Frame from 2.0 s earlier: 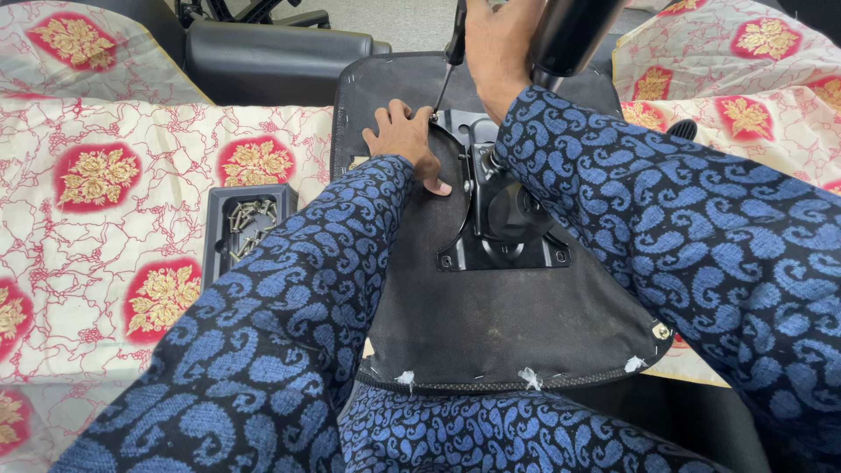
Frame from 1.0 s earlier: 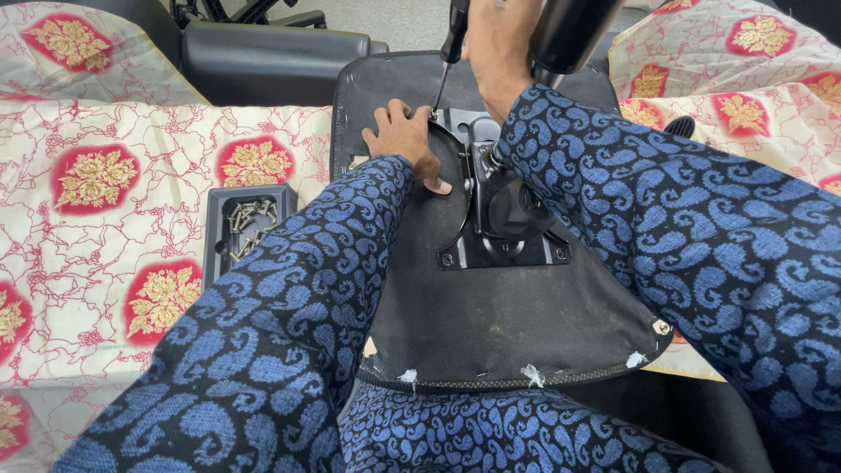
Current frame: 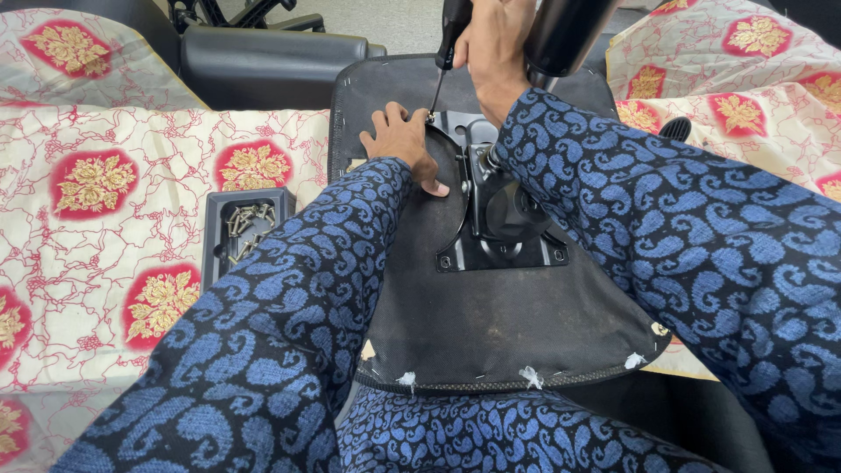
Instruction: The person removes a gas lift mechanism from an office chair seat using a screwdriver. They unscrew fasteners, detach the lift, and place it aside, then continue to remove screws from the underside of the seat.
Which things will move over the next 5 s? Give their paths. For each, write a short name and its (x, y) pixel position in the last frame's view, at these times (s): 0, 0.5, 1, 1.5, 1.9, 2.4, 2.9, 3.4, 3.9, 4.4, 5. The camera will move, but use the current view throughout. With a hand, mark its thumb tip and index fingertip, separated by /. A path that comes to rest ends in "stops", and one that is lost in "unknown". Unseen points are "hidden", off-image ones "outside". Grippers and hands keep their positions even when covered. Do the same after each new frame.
short black-handled screwdriver: (447, 53) (449, 52) (448, 52) (447, 53) (447, 52) (444, 54) (431, 60) (435, 60) (436, 63) (439, 61) (734, 147)
right hand: outside/(464, 21) outside/(479, 12) (469, 0)/(460, 26) outside/(471, 12) outside/(465, 22) outside/(461, 25) (433, 6)/(427, 30) outside/(436, 19) (447, 3)/(437, 14) (426, 50)/(415, 6) (828, 183)/(805, 193)

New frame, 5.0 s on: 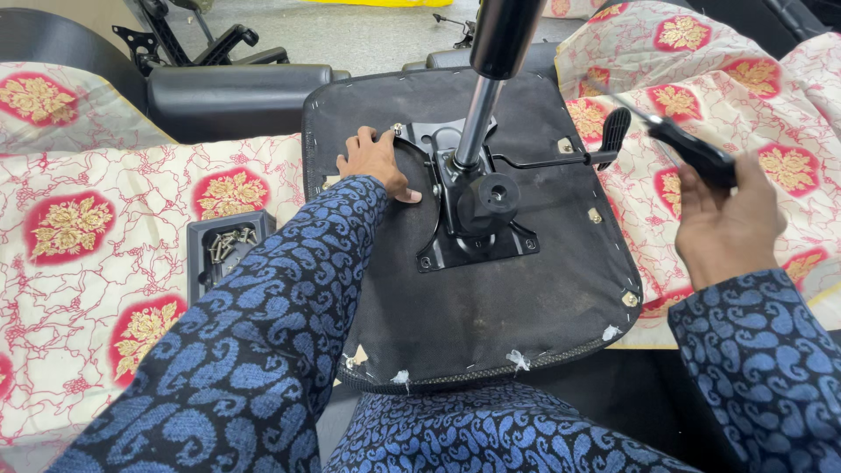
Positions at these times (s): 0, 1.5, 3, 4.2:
short black-handled screwdriver: (673, 134) (620, 217) stops
left hand: (419, 200)/(390, 134) (386, 146)/(390, 128) (399, 128)/(377, 138) (398, 130)/(382, 138)
right hand: (755, 158)/(738, 168) (514, 182)/(517, 181) (504, 183)/(508, 183) (505, 186)/(510, 185)

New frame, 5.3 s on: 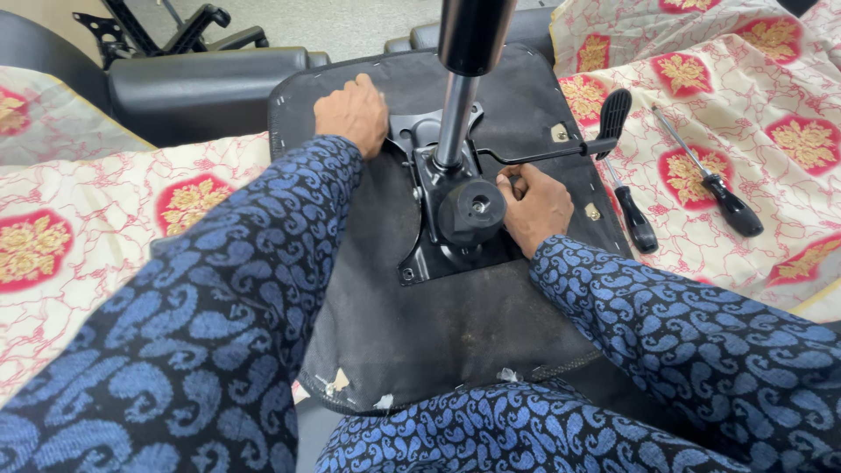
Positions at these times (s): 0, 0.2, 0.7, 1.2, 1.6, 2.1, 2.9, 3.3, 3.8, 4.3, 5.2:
gas lift mechanism with mounting plate and lever: (448, 172) (448, 172) (448, 172) (448, 172) (465, 169) (423, 136) (344, 157) (163, 215) outside outside (25, 282)
left hand: (383, 97)/(364, 95) (365, 110)/(352, 126) (215, 231)/(219, 244) (355, 141)/(331, 134) (544, 26)/outside outside outside (73, 30)/(31, 6) outside outside outside
right hand: (500, 180)/(504, 180) (491, 185)/(499, 184) (522, 197)/(521, 205) (505, 207)/(496, 218) (465, 214)/(497, 173) (466, 236)/(492, 170) (488, 156)/(520, 123) (357, 174)/(363, 149) (235, 223)/(235, 220) (208, 234)/(210, 226) (234, 282)/(237, 247)

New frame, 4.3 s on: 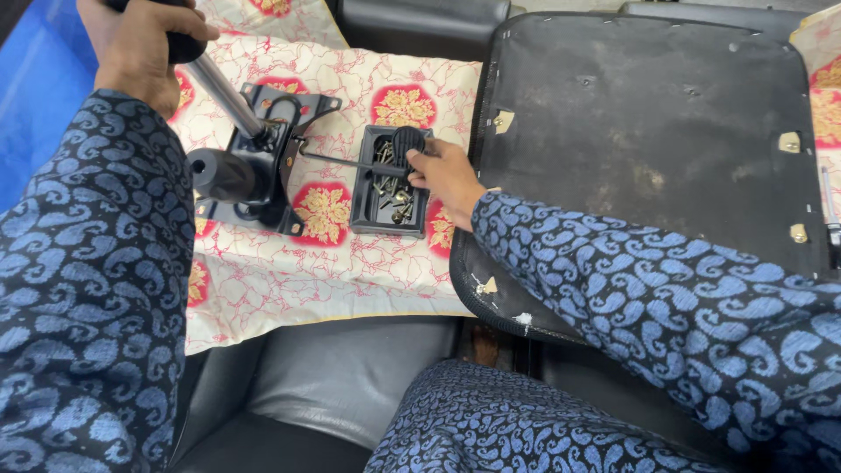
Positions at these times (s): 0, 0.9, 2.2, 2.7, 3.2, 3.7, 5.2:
gas lift mechanism with mounting plate and lever: (259, 143) (275, 151) (282, 149) (277, 155) (281, 149) (285, 148) (318, 150)
black office chair seat: (639, 164) (639, 164) (639, 164) (639, 164) (639, 164) (639, 164) (646, 192)
black plastic tray of screws: (392, 184) (392, 184) (409, 193) (411, 206) (410, 220) (415, 218) (424, 215)
left hand: (217, 17)/outside (229, 41)/outside (367, 152)/(370, 162) (360, 150)/(364, 163) (358, 138)/(361, 146) (370, 152)/(371, 161) (503, 205)/(474, 158)
right hand: (411, 156)/(408, 150) (419, 205)/(427, 175) (431, 265)/(405, 240) (434, 279)/(406, 255) (432, 297)/(398, 273) (426, 287)/(403, 266) (712, 250)/(771, 235)

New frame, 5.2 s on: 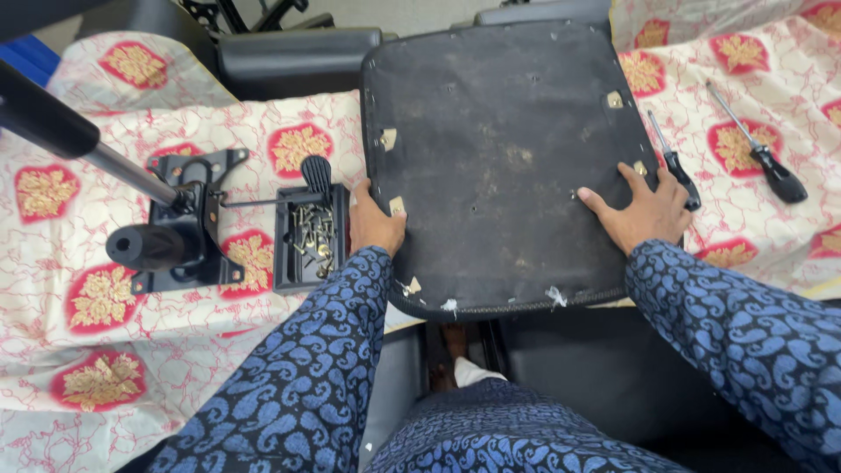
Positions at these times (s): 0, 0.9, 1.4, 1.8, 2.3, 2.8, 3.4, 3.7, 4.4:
short black-handled screwdriver: (674, 163) (705, 130) (485, 102) (439, 104) (395, 81) (394, 83) (371, 83) (364, 82) (375, 77)
left hand: (400, 211)/(361, 176) (411, 183)/(367, 161) (415, 179)/(367, 150) (414, 181)/(366, 148) (416, 181)/(365, 145) stops
right hand: (582, 197)/(622, 170) (692, 148)/(716, 147) (474, 89)/(511, 45) (416, 105)/(422, 45) (379, 77)/(391, 32) (380, 82)/(390, 37) (348, 53)/(341, 22) (351, 57)/(337, 31) (377, 40)/(360, 13)

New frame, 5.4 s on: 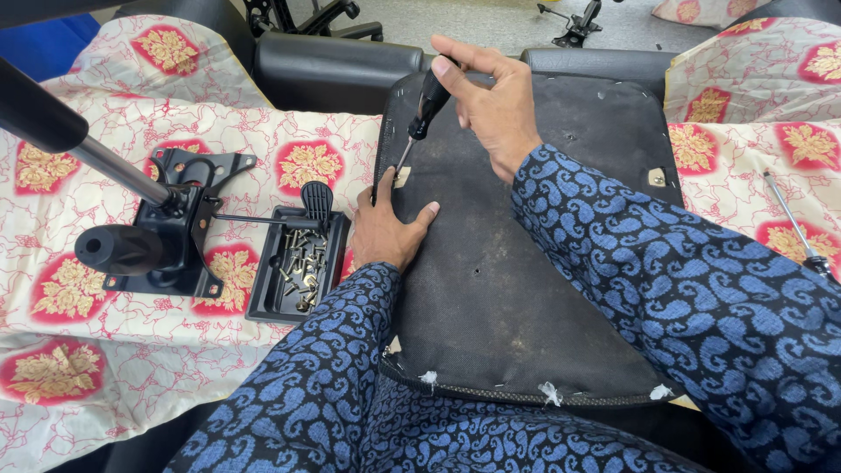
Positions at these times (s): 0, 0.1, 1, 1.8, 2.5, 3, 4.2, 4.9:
right hand: (435, 66)/(432, 39) (443, 69)/(436, 42) (441, 66)/(438, 44) (446, 68)/(437, 43) (454, 64)/(440, 47) (449, 66)/(440, 43) (438, 73)/(436, 48) (437, 72)/(437, 46)

